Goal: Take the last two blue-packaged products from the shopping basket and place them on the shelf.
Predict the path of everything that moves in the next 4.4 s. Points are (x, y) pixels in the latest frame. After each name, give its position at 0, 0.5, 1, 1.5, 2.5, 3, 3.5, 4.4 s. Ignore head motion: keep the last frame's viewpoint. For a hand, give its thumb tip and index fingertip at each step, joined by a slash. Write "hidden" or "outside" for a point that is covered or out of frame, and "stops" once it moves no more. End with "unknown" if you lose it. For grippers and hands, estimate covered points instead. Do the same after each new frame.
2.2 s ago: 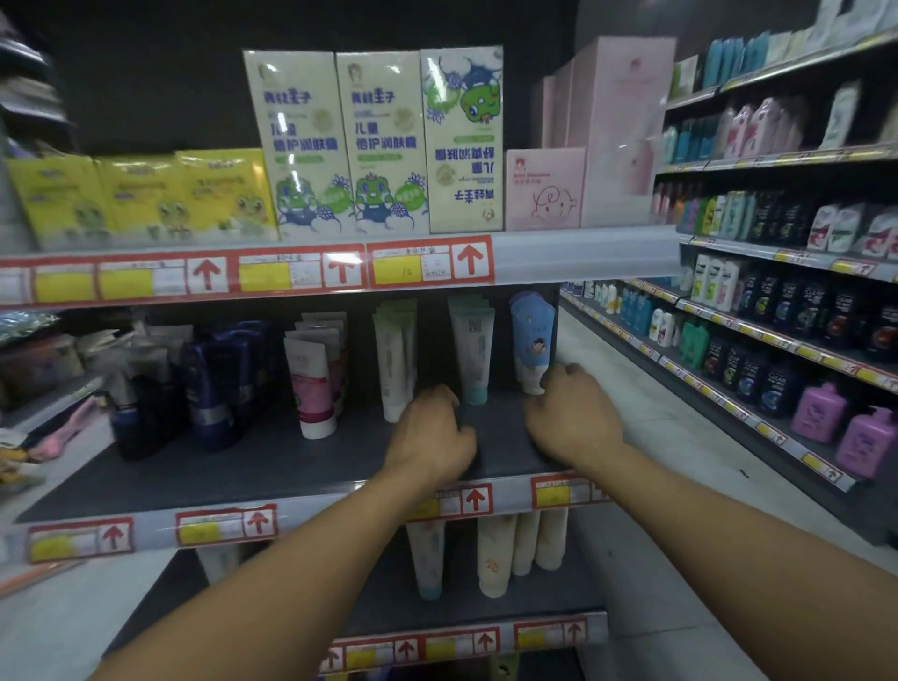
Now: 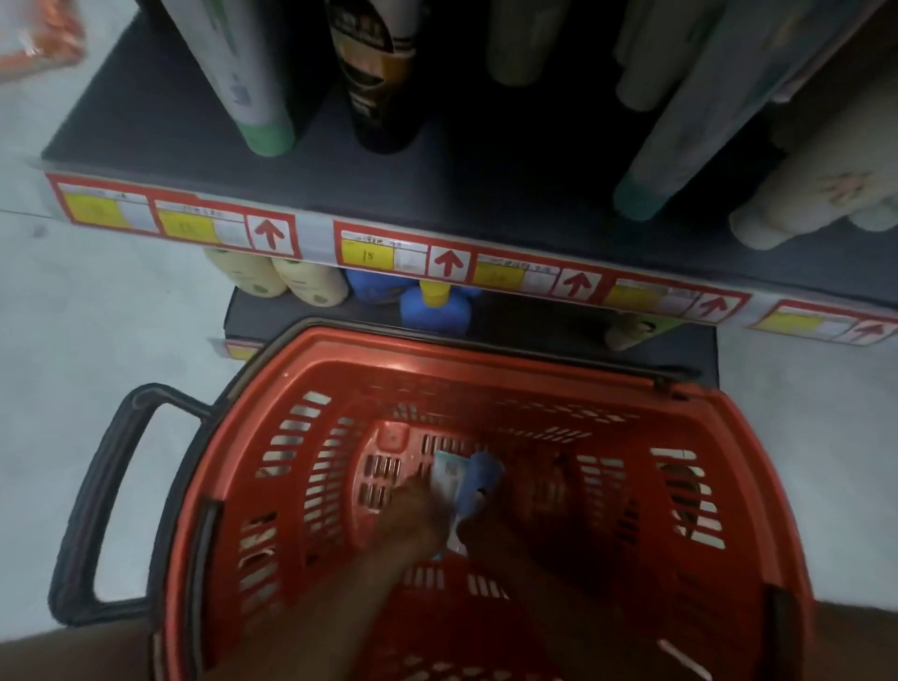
white and teal tube: (446, 484) (444, 490) (449, 478) (469, 498) hidden hidden hidden hidden
light blue cartoon tube: hidden hidden (490, 486) (553, 509) hidden hidden hidden hidden
left hand: (451, 497)/(425, 472) (444, 530)/(432, 504) (459, 510)/(438, 485) (479, 518)/(449, 492) unknown

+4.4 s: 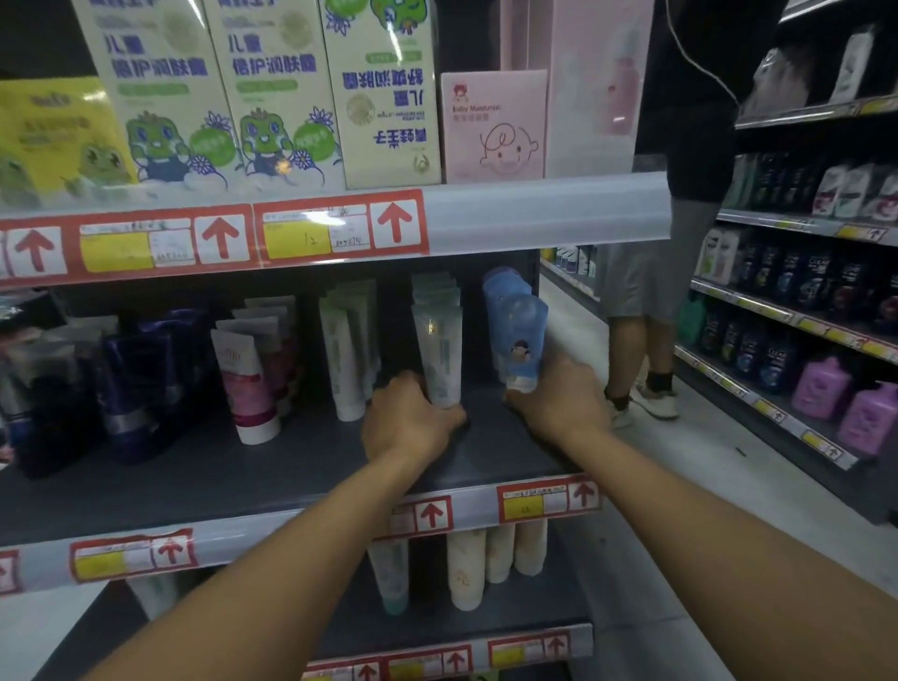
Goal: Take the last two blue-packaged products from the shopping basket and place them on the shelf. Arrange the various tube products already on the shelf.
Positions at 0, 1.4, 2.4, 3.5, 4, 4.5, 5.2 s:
silver and black Softto tube: (39, 421) (39, 421) (39, 421) (39, 421) (40, 396) (54, 394) (44, 405)
dark blue Nivea tube: (126, 400) (126, 400) (126, 400) (126, 400) (131, 390) (136, 389) (146, 391)
left hand: (467, 410)/(429, 386) (457, 400)/(426, 374) (423, 447)/(410, 407) (27, 482)/(6, 472) (39, 446)/outside (62, 451)/(11, 421) (66, 449)/(14, 442)
right hand: (497, 394)/(533, 366) (499, 389)/(529, 369) (507, 413)/(532, 405) (100, 477)/(131, 439) (99, 459)/(167, 404) (105, 453)/(164, 406) (112, 452)/(178, 407)

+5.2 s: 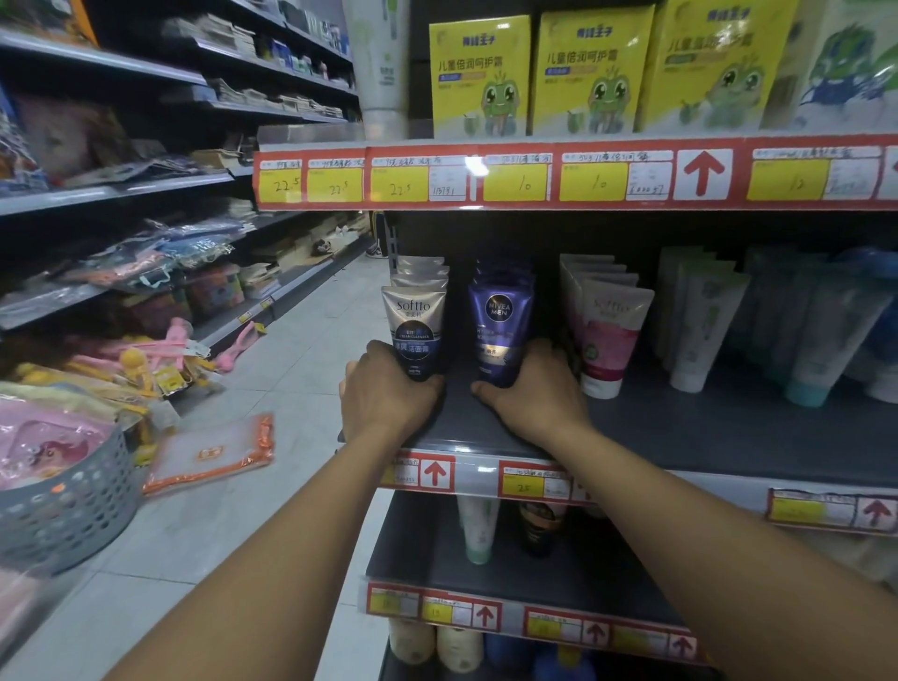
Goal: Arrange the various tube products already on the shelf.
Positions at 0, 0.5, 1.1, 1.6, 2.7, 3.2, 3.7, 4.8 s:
left hand: (446, 373)/(396, 360) (442, 368)/(391, 353) (444, 367)/(393, 355) (420, 359)/(390, 345) (640, 372)/(634, 351) (628, 374)/(571, 351) (630, 372)/(589, 368) (635, 373)/(585, 369)
right hand: (478, 383)/(521, 352) (485, 382)/(521, 355) (482, 381)/(521, 353) (507, 355)/(531, 342) (735, 383)/(743, 373) (698, 384)/(733, 362) (682, 371)/(718, 359) (687, 378)/(717, 363)

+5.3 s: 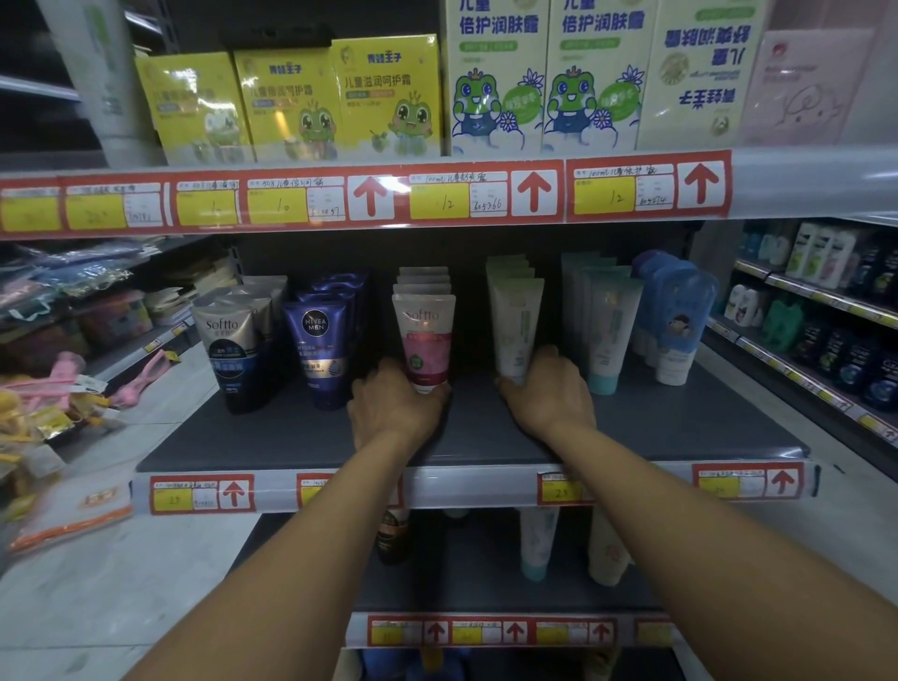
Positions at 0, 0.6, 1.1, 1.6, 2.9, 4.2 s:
left hand: (452, 378)/(412, 375) (451, 376)/(406, 372) (443, 381)/(430, 360) (579, 390)/(581, 366) (623, 378)/(582, 356) (620, 402)/(579, 365)
right hand: (499, 378)/(531, 361) (497, 372)/(532, 355) (556, 357)/(561, 350) (694, 372)/(705, 366) (660, 367)/(696, 355) (667, 378)/(713, 345)

